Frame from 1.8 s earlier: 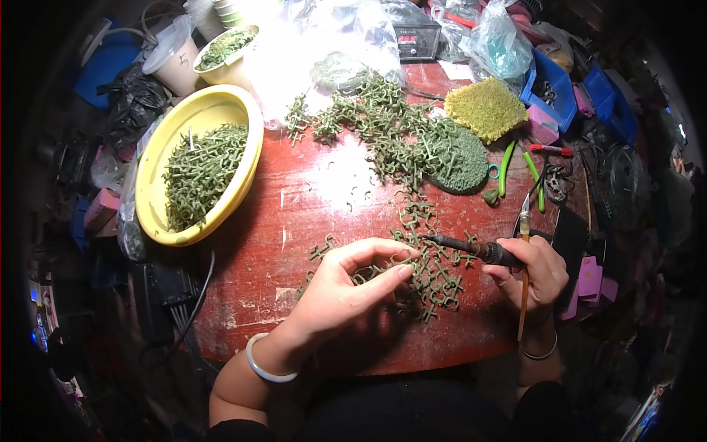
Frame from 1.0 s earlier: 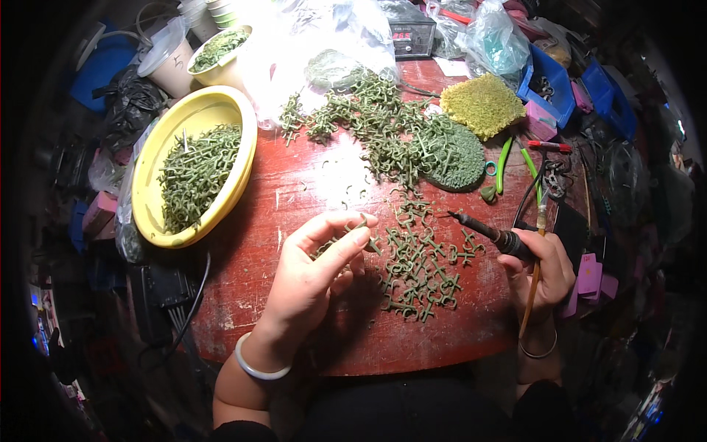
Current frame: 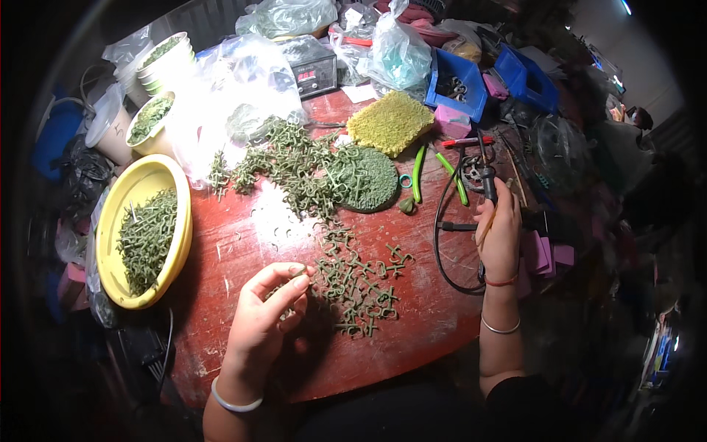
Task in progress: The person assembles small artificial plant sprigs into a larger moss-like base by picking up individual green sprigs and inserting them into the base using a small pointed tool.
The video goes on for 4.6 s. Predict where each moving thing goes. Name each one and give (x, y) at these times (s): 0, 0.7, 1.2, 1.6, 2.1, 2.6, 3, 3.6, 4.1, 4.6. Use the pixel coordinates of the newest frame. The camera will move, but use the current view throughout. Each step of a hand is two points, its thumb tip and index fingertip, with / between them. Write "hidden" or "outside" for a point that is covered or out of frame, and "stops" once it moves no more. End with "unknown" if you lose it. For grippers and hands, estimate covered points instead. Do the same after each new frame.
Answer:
wooden-handled craft knife: (489, 224) (467, 245) (386, 289) (412, 274) (405, 278) (393, 282) (392, 285) (376, 295) (382, 299) (386, 294)
handful of green sprigs: (282, 301) (295, 296) (304, 301) (267, 284) (218, 276) (100, 269) (115, 266) hidden hidden hidden
left hand: (303, 278)/(302, 268) (329, 291)/(329, 278) (338, 299)/(342, 286) (290, 270)/(287, 266) (247, 248)/(245, 241) (66, 275)/(78, 258) (81, 284)/(89, 258) (81, 275)/(84, 247) (282, 272)/(283, 261) (278, 262)/(274, 250)
right hand: (490, 197)/(493, 177) (453, 215)/(451, 207) (348, 278)/(347, 274) (375, 257)/(375, 255) (371, 262)/(372, 260) (362, 269)/(363, 271) (361, 275)/(363, 275) (346, 287)/(347, 285) (354, 292)/(353, 284) (352, 289)/(353, 282)

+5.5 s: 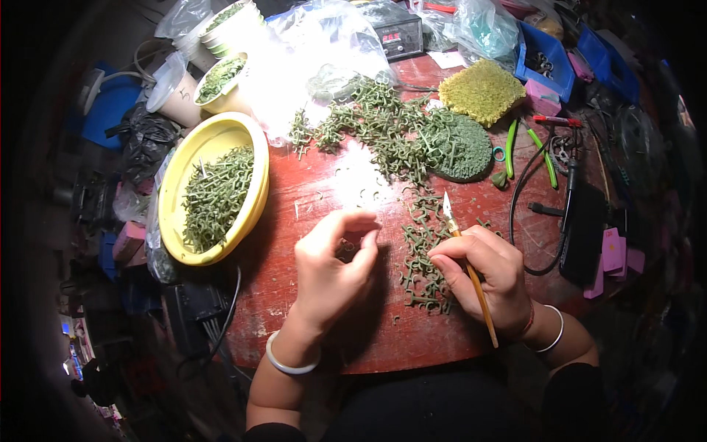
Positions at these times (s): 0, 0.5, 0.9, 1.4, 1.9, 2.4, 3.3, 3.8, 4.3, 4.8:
wooden-handled craft knife: (471, 272) (471, 275) (468, 278) (466, 274) (462, 276) (459, 278) (464, 275) (455, 277) (463, 263) (468, 260)
left hand: (372, 236)/(370, 219) (369, 243)/(373, 224) (377, 246)/(387, 225) (379, 245)/(384, 228) (397, 258)/(398, 238) (407, 262)/(407, 247) (383, 243)/(385, 229) (386, 240)/(383, 225) (398, 254)/(399, 242) (401, 261)/(403, 247)
right hand: (439, 263)/(443, 255) (440, 260)/(442, 255) (437, 266)/(442, 258) (436, 264)/(442, 256) (431, 270)/(435, 263) (428, 274)/(432, 267) (431, 271)/(437, 263) (426, 275)/(429, 254) (431, 272)/(431, 255) (431, 270)/(432, 251)

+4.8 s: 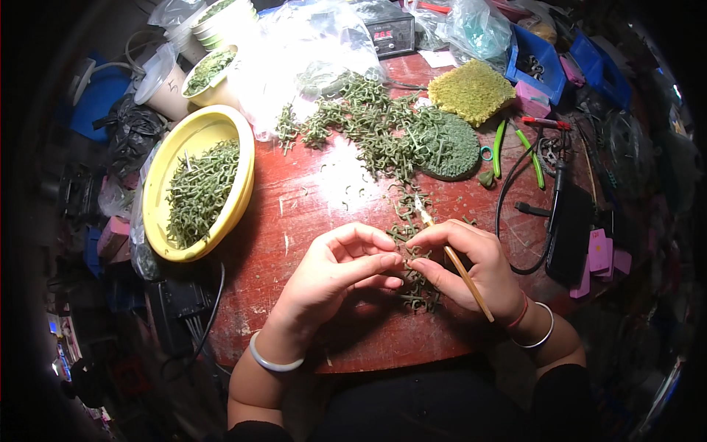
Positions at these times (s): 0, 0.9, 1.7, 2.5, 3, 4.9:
wooden-handled craft knife: (454, 259) (422, 277) (443, 276) (440, 279) hidden hidden
right hand: (416, 268)/(417, 248) (426, 281)/(413, 256) (418, 276)/(425, 252) (413, 278)/(422, 260) unknown

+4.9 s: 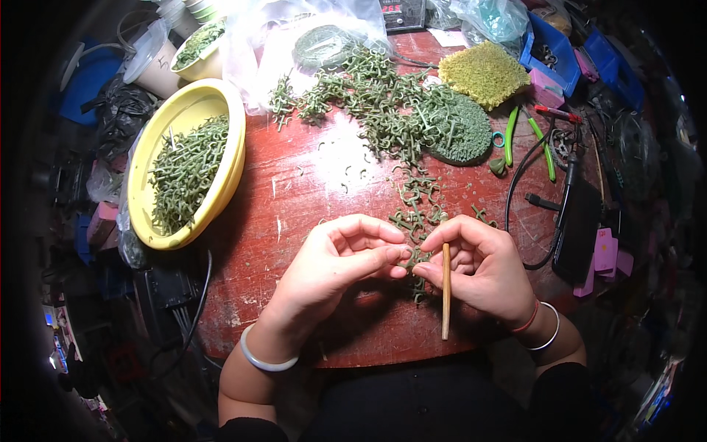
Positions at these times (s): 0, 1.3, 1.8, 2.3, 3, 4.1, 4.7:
wooden-handled craft knife: hidden (448, 274) (448, 274) (450, 274) (449, 275) (468, 268) (575, 192)
left hand: (393, 251)/(398, 237) (398, 263)/(400, 236) (398, 263)/(400, 236) (398, 263)/(400, 236) (400, 264)/(401, 237) (388, 258)/(390, 230) (393, 256)/(393, 230)

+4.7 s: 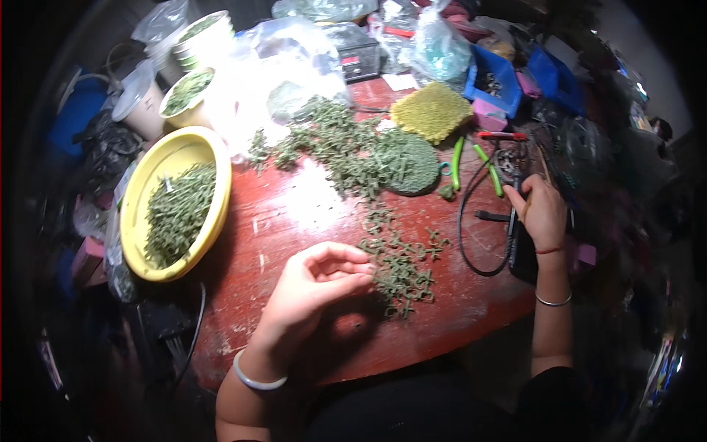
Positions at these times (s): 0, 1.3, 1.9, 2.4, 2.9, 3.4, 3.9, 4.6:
black soldering iron: (517, 186) (483, 187) (478, 189) (474, 202) (451, 239) (451, 245) stops
wooden-handled craft knife: (527, 203) (507, 228) (502, 229) (513, 230) (496, 249) stops
right hand: (511, 190)/(530, 192) (487, 199)/(498, 190) (484, 200)/(495, 191) (483, 213)/(493, 199) (462, 249)/(471, 228) stops

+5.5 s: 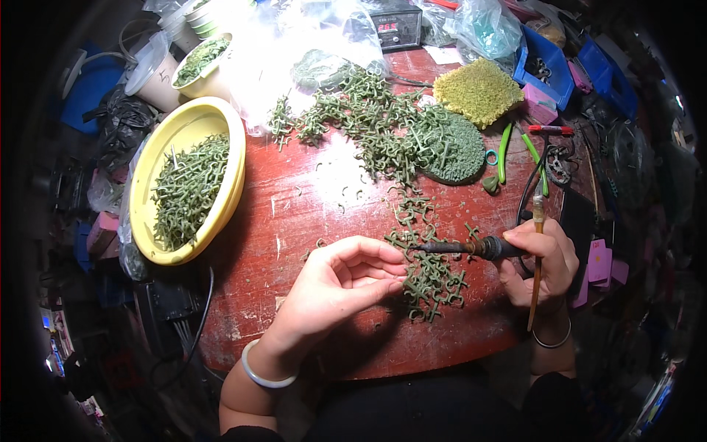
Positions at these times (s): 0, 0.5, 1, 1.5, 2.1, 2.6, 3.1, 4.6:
black soldering iron: (492, 249) (520, 207) (520, 209) (532, 202) (590, 180) (563, 182) (558, 209) hidden
wooden-handled craft knife: (538, 262) (556, 244) (555, 244) (564, 241) (590, 222) (566, 209) (491, 82) (576, 240)
yellow-green moss pad: (477, 93) (477, 93) (477, 93) (477, 93) (477, 93) (477, 93) (470, 88) (535, 178)
single small green sprig: (407, 274) (403, 268) (392, 259) hidden hidden hidden hidden hidden
left hand: (392, 283)/(397, 257) (388, 275)/(391, 251) (377, 255)/(383, 242) (348, 231)/(347, 231) (320, 217)/(293, 256) (323, 217)/(301, 255) (355, 228)/(340, 246) (369, 261)/(363, 268)
right hand: (498, 259)/(514, 234) (520, 223)/(539, 205) (519, 222)/(538, 204) (528, 217)/(546, 201) (586, 194)/(596, 178) (553, 175)/(565, 160) (495, 106)/(491, 97) (546, 210)/(568, 199)

